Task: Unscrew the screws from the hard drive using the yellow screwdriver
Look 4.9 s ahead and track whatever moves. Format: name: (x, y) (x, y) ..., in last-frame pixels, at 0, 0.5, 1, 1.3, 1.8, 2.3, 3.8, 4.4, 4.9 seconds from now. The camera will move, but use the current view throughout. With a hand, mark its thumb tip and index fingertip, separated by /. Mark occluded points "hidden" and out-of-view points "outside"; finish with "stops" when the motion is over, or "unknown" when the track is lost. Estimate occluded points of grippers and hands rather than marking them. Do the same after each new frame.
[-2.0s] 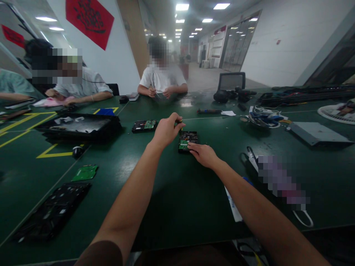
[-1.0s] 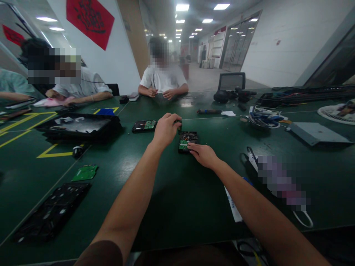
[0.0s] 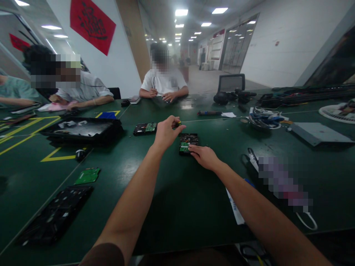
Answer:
left hand: (184, 127)/(180, 122) (181, 125)/(186, 122) (187, 127)/(185, 123) (187, 125)/(182, 127) (186, 124)/(182, 126) (188, 125)/(184, 127) (184, 125)/(186, 129) (183, 124)/(183, 128) (181, 124)/(183, 127)

